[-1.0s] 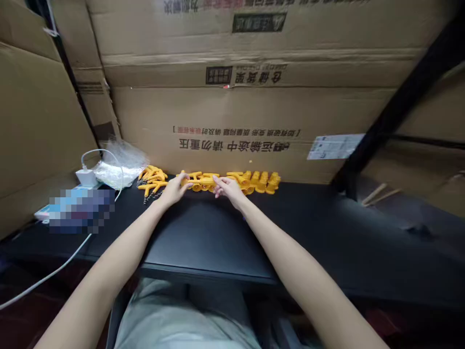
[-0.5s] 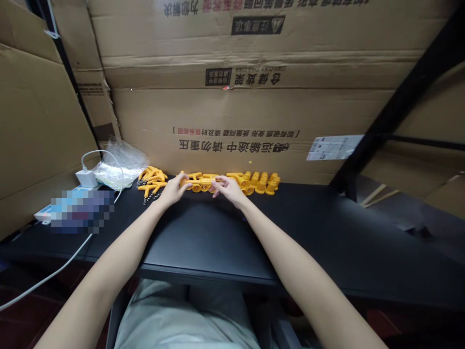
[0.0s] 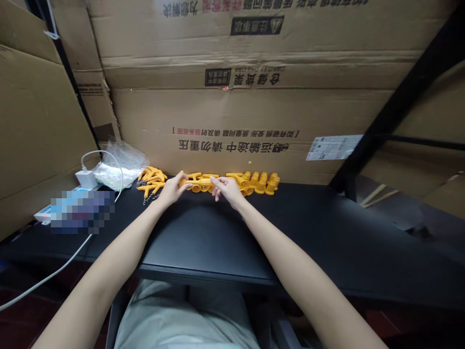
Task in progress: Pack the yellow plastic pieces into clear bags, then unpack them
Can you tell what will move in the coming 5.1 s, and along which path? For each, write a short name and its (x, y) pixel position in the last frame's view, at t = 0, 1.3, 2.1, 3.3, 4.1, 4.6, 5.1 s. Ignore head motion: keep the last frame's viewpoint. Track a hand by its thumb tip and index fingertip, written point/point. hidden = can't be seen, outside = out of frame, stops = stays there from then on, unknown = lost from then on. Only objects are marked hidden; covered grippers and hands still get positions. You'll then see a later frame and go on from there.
yellow branched plastic piece with cap: (198, 182) (198, 181) (199, 181) (198, 182) (199, 183) (229, 165) (229, 174)
right hand: (210, 176)/(212, 185) (208, 182)/(208, 175) (210, 177)/(212, 184) (205, 177)/(207, 180) (204, 181)/(204, 183) (231, 177)/(229, 169) (227, 183)/(230, 175)

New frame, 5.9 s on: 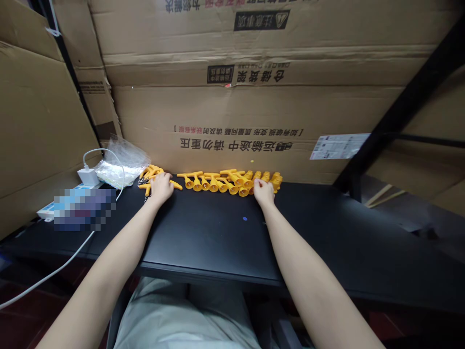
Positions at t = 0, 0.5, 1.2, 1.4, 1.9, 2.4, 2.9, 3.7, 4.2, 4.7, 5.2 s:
yellow Y-shaped piece with chain: (164, 184) (164, 184) (167, 170) (171, 172) (174, 174) (175, 174) (185, 177) (191, 181) stops
yellow plastic cap: (258, 178) (259, 179) (224, 174) (209, 185) (208, 185) (209, 183) stops
left hand: (171, 184)/(174, 180) (173, 187)/(172, 188) (178, 171)/(173, 170) (178, 172)/(177, 171) (180, 174)/(181, 173) (180, 174)/(181, 170) (191, 177)/(186, 170) (189, 186)/(190, 181) stops
right hand: (256, 180)/(254, 180) (257, 178)/(256, 174) (224, 179)/(224, 163) (211, 188)/(207, 181) (209, 190)/(205, 183) (214, 188)/(208, 181) (210, 185)/(205, 179) (212, 174)/(215, 188) (212, 175)/(214, 186) (211, 181)/(210, 175) (210, 181)/(210, 178)

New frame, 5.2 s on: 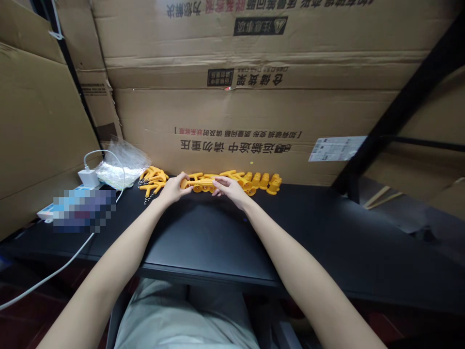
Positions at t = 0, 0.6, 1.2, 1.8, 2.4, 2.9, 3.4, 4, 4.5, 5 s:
yellow Y-shaped piece with chain: (192, 182) (201, 171) (226, 174) (227, 174) (227, 174) (227, 174) hidden hidden hidden hidden
yellow plastic cap: (207, 182) (215, 176) (230, 182) (230, 183) (230, 183) (230, 183) hidden hidden hidden hidden
yellow Y-shaped piece with chain: hidden (149, 189) (149, 189) (149, 189) (147, 185) (148, 181) (158, 179) (176, 180) (189, 183) (191, 185)
yellow plastic cap: hidden hidden (275, 179) (275, 179) (278, 179) (262, 164) (231, 167) (205, 186) stops
left hand: (193, 188)/(189, 182) (190, 187)/(187, 168) (191, 193)/(194, 181) (191, 192)/(194, 185) (161, 189)/(157, 190) (154, 191)/(154, 190) (158, 179)/(159, 175) (172, 181)/(176, 180) (185, 187)/(187, 183) (185, 188)/(187, 184)
right hand: (211, 182)/(211, 180) (216, 179)/(220, 173) (225, 188)/(224, 177) (267, 185)/(265, 182) (267, 184)/(270, 178) (252, 172)/(253, 163) (226, 175)/(228, 164) (210, 191)/(203, 184) (210, 186)/(205, 174) (211, 179)/(207, 185)

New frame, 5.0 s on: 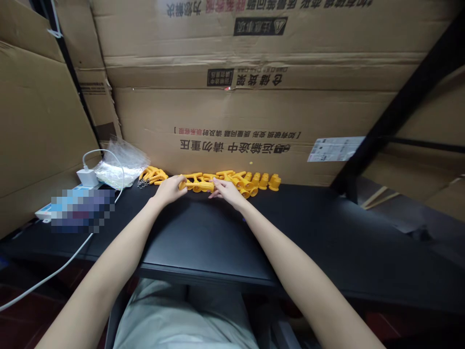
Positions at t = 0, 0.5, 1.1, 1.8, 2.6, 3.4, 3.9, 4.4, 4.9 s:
yellow Y-shaped piece with chain: (190, 184) (194, 182) (193, 182) (193, 183) (193, 183) (194, 184) (192, 183) (219, 165) (222, 173)
yellow plastic cap: (206, 185) (210, 182) (208, 182) (208, 183) (209, 183) (212, 185) (208, 184) (228, 179) (226, 182)
left hand: (185, 188)/(187, 184) (188, 187)/(189, 182) (188, 187)/(189, 182) (192, 186)/(189, 182) (193, 188)/(190, 182) (195, 189)/(192, 183) (194, 190)/(191, 179) (191, 191)/(193, 177) (191, 193)/(194, 180)
right hand: (211, 179)/(207, 185) (215, 174)/(211, 188) (212, 175)/(213, 187) (211, 176)/(212, 185) (214, 172)/(215, 190) (216, 173)/(217, 191) (213, 179)/(208, 183) (224, 181)/(223, 172) (217, 190)/(216, 174)

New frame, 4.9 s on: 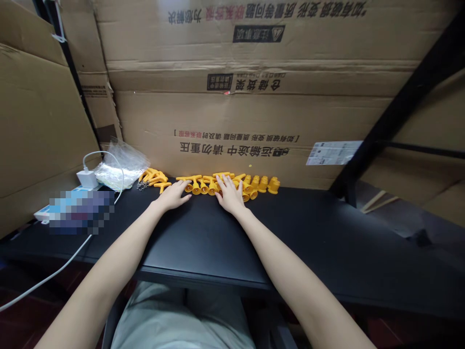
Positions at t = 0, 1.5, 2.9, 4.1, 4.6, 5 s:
yellow Y-shaped piece with chain: (162, 186) (162, 186) (162, 184) (178, 187) (179, 187) (187, 189)
yellow plastic cap: (274, 183) (272, 184) (253, 172) (205, 193) stops
left hand: (191, 195)/(193, 182) (190, 196)/(193, 187) (160, 192)/(166, 185) (172, 189)/(179, 185) (172, 189)/(179, 185) (183, 192)/(186, 187)
right hand: (217, 192)/(215, 176) (265, 179)/(261, 179) (246, 175)/(247, 173) (207, 196)/(200, 191) stops

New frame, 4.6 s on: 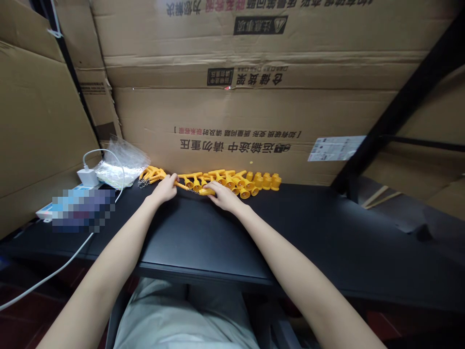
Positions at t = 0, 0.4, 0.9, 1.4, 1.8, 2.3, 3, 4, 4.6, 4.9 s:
yellow Y-shaped piece with chain: (179, 185) (188, 187) (189, 183) (191, 183) (192, 182) (191, 181) (191, 182) (213, 160) (207, 174) (209, 173)
yellow plastic cap: (207, 192) (205, 190) (206, 185) (207, 183) (208, 182) (206, 181) (206, 182) (229, 168) (212, 182) (211, 183)
left hand: (173, 187)/(180, 183) (184, 190)/(187, 185) (185, 187)/(188, 182) (185, 186)/(188, 182) (187, 186)/(188, 181) (190, 185)/(187, 180) (190, 186)/(187, 181) (184, 182)/(185, 165) (186, 190)/(192, 176) (187, 190)/(193, 178)
right hand: (209, 195)/(202, 189) (206, 193)/(200, 187) (205, 191)/(202, 179) (209, 176)/(215, 188) (213, 174)/(209, 183) (211, 180)/(210, 181) (210, 182)/(210, 183) (225, 170)/(233, 167) (210, 191)/(206, 179) (220, 181)/(217, 173)

